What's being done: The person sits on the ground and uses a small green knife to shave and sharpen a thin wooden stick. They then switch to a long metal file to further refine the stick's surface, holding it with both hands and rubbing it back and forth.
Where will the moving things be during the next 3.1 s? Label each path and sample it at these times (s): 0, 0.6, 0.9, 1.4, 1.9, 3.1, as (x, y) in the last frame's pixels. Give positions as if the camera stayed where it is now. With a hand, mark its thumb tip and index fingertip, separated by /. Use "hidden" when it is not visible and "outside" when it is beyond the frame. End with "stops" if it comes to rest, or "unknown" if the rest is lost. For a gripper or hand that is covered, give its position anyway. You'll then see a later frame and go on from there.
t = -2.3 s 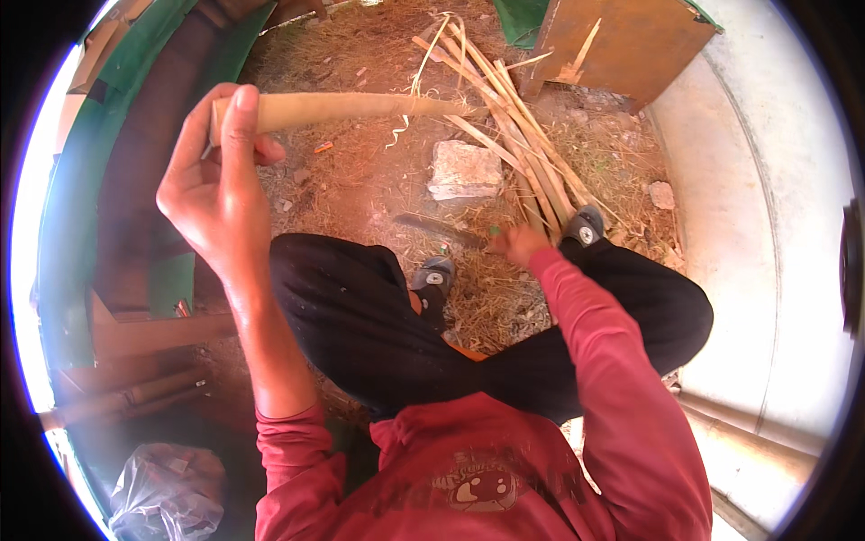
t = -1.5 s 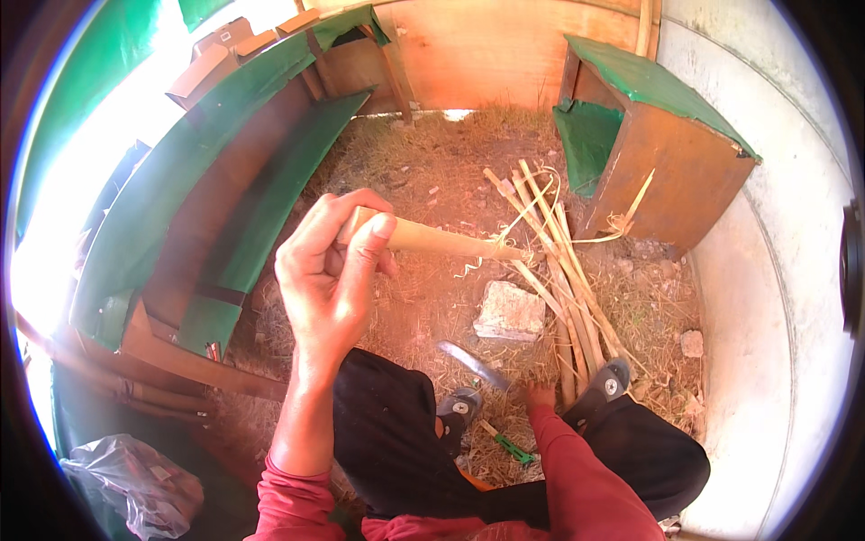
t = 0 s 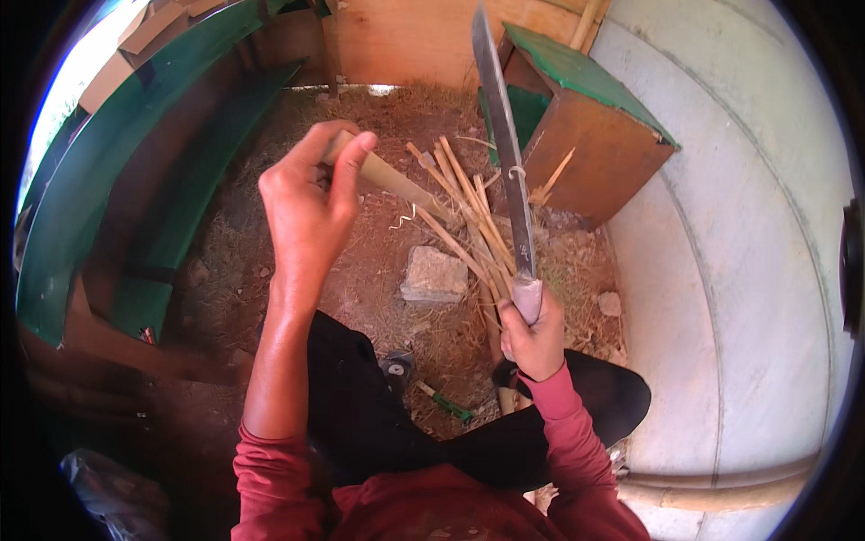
flat bamboo strip: (392, 179) (399, 188) (393, 193) (407, 209) (419, 215) (416, 221)
long metal machete: (511, 169) (453, 203) (457, 229) (467, 251) (471, 289) (465, 274)
left hand: (366, 139)/(357, 139) (356, 133)/(340, 141) (342, 147)/(332, 139) (320, 206)/(320, 198) (342, 218)/(344, 208) (327, 232)/(317, 233)
right hand: (495, 311)/(503, 295) (457, 318)/(469, 307) (465, 318)/(473, 309) (493, 337)/(504, 328) (467, 344)/(476, 339) (463, 328)/(475, 316)

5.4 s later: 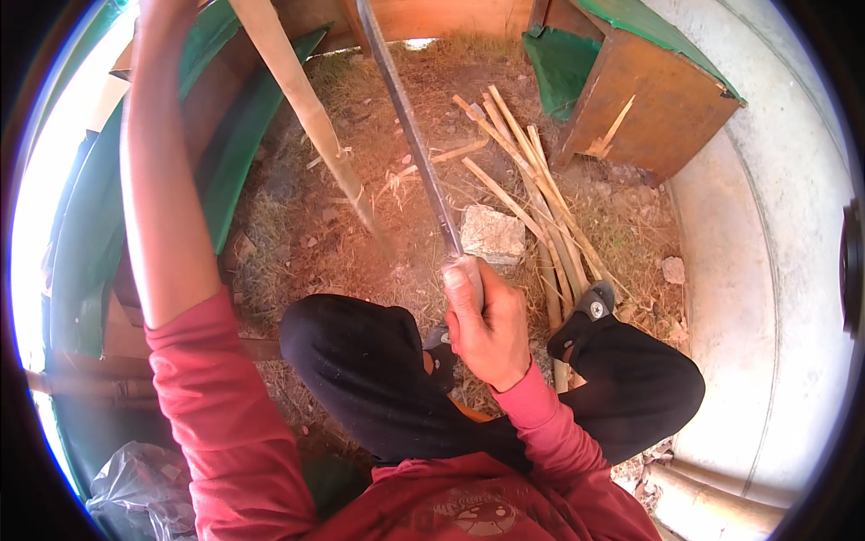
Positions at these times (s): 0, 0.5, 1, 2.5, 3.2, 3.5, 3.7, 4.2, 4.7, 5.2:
flat bamboo strip: hidden (343, 113) (354, 114) (361, 96) (343, 115) (328, 113) (341, 114) (314, 115) (306, 122) (306, 131)
long metal machete: (420, 156) (445, 255) (465, 287) (424, 181) (398, 207) (407, 184) (402, 208) (396, 196) (371, 192) (375, 194)
right hand: (452, 271)/(450, 284) (446, 282)/(459, 298) (450, 307)/(458, 316) (448, 272)/(439, 310) (425, 304)/(426, 315) (425, 310)/(421, 318) (421, 297)/(418, 317) (431, 271)/(427, 309) (411, 288)/(422, 297) (400, 272)/(416, 275)

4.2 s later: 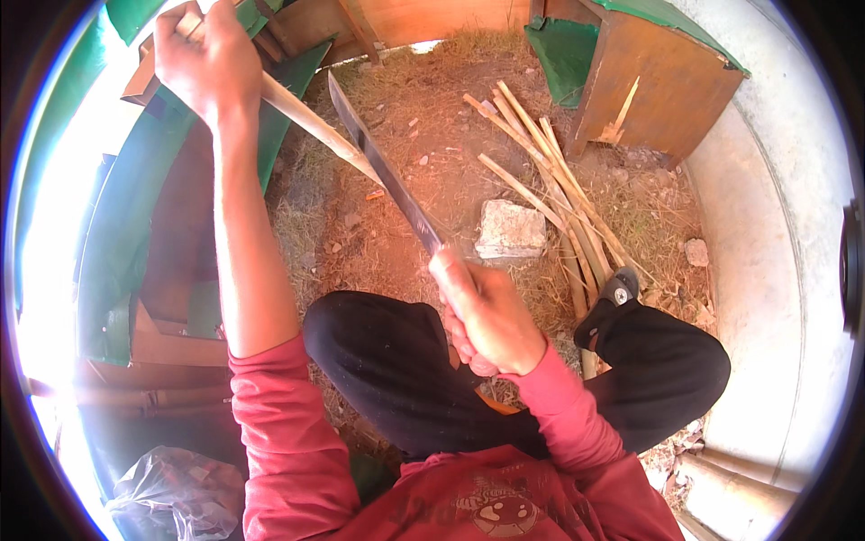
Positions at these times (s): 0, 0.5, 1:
long metal machete: (399, 192) (374, 190) (382, 194)
left hand: (217, 7)/(198, 13) (207, 14)/(194, 19) (196, 25)/(174, 36)
right hand: (439, 261)/(439, 300) (418, 278)/(433, 287) (411, 266)/(430, 269)

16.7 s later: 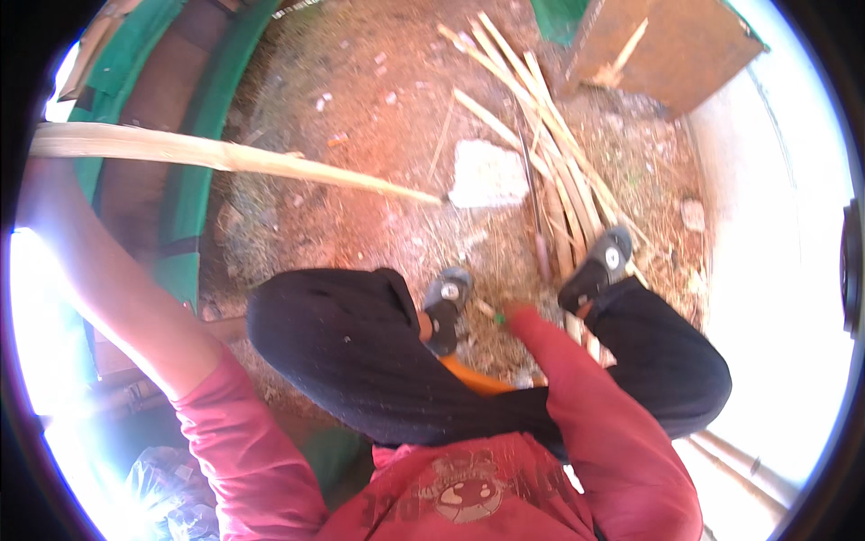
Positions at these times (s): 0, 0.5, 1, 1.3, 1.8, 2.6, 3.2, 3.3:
flat bamboo strip: hidden (129, 133) (135, 216) (209, 373) (298, 397) (351, 394) (400, 389) (384, 387)
small green utility knife: (497, 316) (490, 305) (447, 244) (300, 350) (344, 394) (439, 326) (468, 281) (444, 307)
right hand: (502, 326)/(505, 309) (521, 275)/(537, 270) (439, 253)/(404, 244) (314, 400)/(304, 361) (349, 417)/(354, 398) (426, 348)/(436, 335) (458, 294)/(474, 281) (437, 328)/(450, 309)

